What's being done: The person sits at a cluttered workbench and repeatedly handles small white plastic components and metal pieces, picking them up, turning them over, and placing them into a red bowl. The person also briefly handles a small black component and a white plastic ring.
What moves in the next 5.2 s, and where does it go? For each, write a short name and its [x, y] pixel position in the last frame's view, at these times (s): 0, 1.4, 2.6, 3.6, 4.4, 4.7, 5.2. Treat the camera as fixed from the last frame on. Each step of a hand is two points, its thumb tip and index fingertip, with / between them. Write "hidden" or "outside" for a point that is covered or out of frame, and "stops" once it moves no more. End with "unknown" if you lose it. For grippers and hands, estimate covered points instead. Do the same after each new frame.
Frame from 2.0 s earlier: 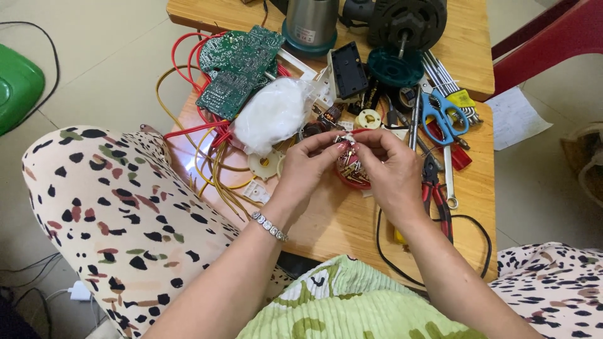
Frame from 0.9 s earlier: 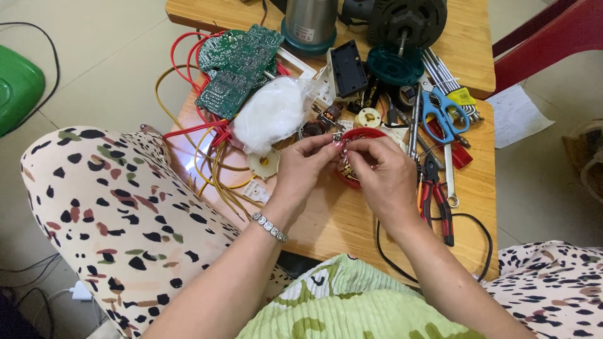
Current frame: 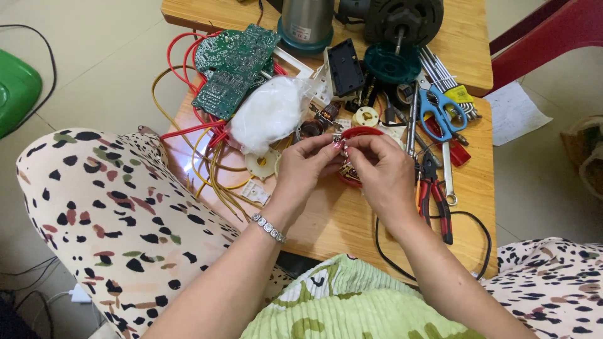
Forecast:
small black and metal switch component: [337, 139] [351, 150] [350, 154] [348, 153] [347, 157] stops
small white plastic piece: [343, 145] [359, 147] [355, 150] stops
left hand: [339, 145]/[334, 137] [348, 157]/[349, 145] [346, 159]/[349, 148] [343, 157]/[343, 149] [347, 168]/[347, 154] [342, 156]/[344, 151] [351, 168]/[352, 153]
right hand: [347, 154]/[345, 147] [364, 153]/[361, 142] [364, 159]/[359, 146] [361, 164]/[357, 153] [361, 161]/[353, 149] stops

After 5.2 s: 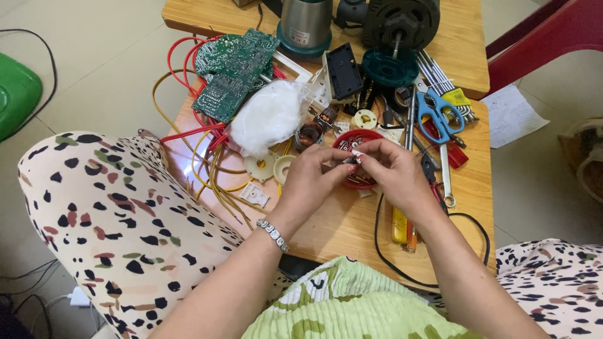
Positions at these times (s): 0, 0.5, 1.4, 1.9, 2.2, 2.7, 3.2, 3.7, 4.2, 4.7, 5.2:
small black and metal switch component: [351, 160] [353, 152] [332, 159] [332, 165] [332, 165] [329, 165] [328, 166] [331, 167] [328, 163] stops
small white plastic piece: [356, 153] [362, 145] [355, 149] [343, 159] [345, 158] [338, 159] [335, 157] [338, 157] [336, 156] [338, 151] [337, 150]
left hand: [350, 169]/[351, 154] [341, 147]/[340, 150] [337, 155]/[331, 154] [337, 154]/[333, 154] [338, 154]/[335, 157] [328, 146]/[329, 159] [328, 147]/[327, 157] [330, 150]/[329, 159] [329, 144]/[328, 154] [326, 138]/[327, 150] [332, 142]/[330, 150]
right hand: [361, 160]/[356, 151] [367, 152]/[361, 143] [356, 156]/[354, 146] [349, 166]/[347, 158] [352, 164]/[349, 155] [346, 170]/[342, 162] [342, 167]/[339, 161] [345, 166]/[344, 159] [345, 168]/[342, 160] [345, 162]/[343, 156] [344, 160]/[343, 154]

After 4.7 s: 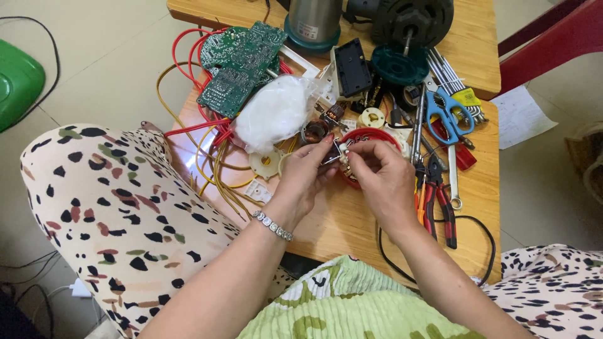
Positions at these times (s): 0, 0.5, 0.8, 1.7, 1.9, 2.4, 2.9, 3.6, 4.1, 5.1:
small black and metal switch component: [332, 155] [335, 158] [335, 159] [337, 162] [337, 162] [339, 165] [336, 162] [331, 159] [328, 159] [326, 156]
left hand: [332, 135]/[332, 147] [337, 139]/[335, 147] [336, 143]/[335, 150] [340, 145]/[339, 156] [338, 142]/[337, 153] [339, 149]/[339, 159] [346, 149]/[340, 150] [347, 147]/[337, 148] [347, 147]/[336, 147] [341, 140]/[333, 142]

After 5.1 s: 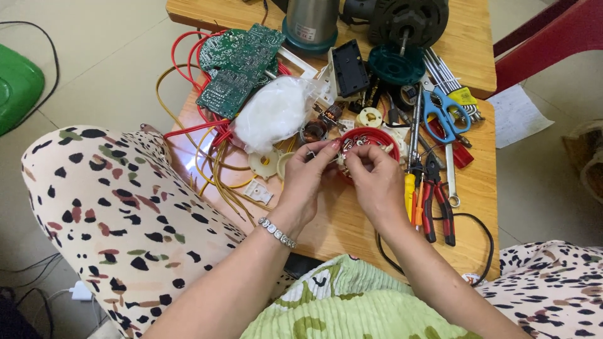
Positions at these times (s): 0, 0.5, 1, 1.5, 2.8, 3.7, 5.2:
small white plastic piece: [340, 158] [341, 158] [342, 155] [342, 156] [338, 154] [341, 151] [359, 143]
left hand: [341, 140]/[332, 142] [336, 141]/[330, 144] [338, 140]/[333, 144] [339, 141]/[333, 144] [334, 138]/[330, 145] [336, 139]/[329, 142] [356, 150]/[344, 145]
right hand: [348, 160]/[345, 158] [346, 161]/[344, 156] [349, 160]/[346, 156] [349, 161]/[346, 157] [344, 164]/[342, 158] [350, 164]/[348, 160] [365, 155]/[362, 152]

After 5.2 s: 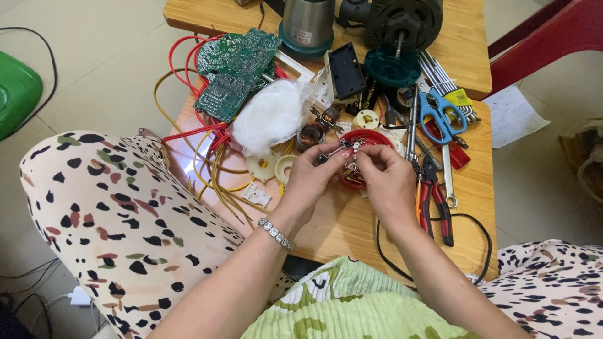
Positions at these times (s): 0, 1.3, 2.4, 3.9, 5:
small black and metal switch component: [332, 153] [341, 148] [346, 151] [340, 158] [340, 158]
small white plastic piece: [356, 146] [365, 143] [356, 141] [344, 147] [343, 149]
left hand: [353, 153]/[341, 147] [346, 162]/[344, 150] [347, 167]/[348, 155] [332, 146]/[345, 159] [330, 147]/[340, 147]
right hand: [362, 158]/[359, 154] [371, 152]/[367, 147] [362, 151]/[361, 146] [349, 159]/[348, 151] [347, 160]/[346, 154]

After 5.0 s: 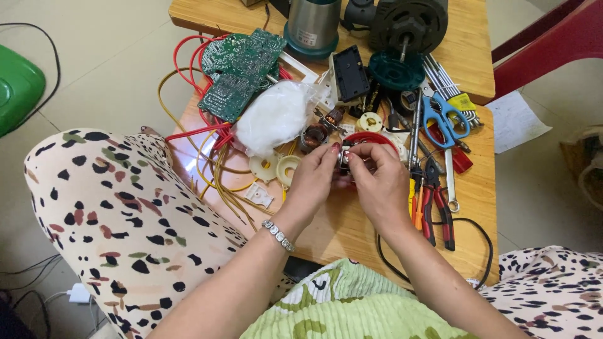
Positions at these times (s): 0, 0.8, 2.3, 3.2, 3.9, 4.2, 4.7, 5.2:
small black and metal switch component: [343, 157] [347, 160] [345, 147] [330, 147] [329, 147] [327, 145] [339, 145] [335, 144]
left hand: [332, 147]/[342, 147] [343, 150]/[346, 149] [353, 158]/[345, 145] [337, 141]/[325, 137] [337, 139]/[320, 138] [339, 139]/[320, 135] [327, 135]/[325, 136] [318, 130]/[328, 138]

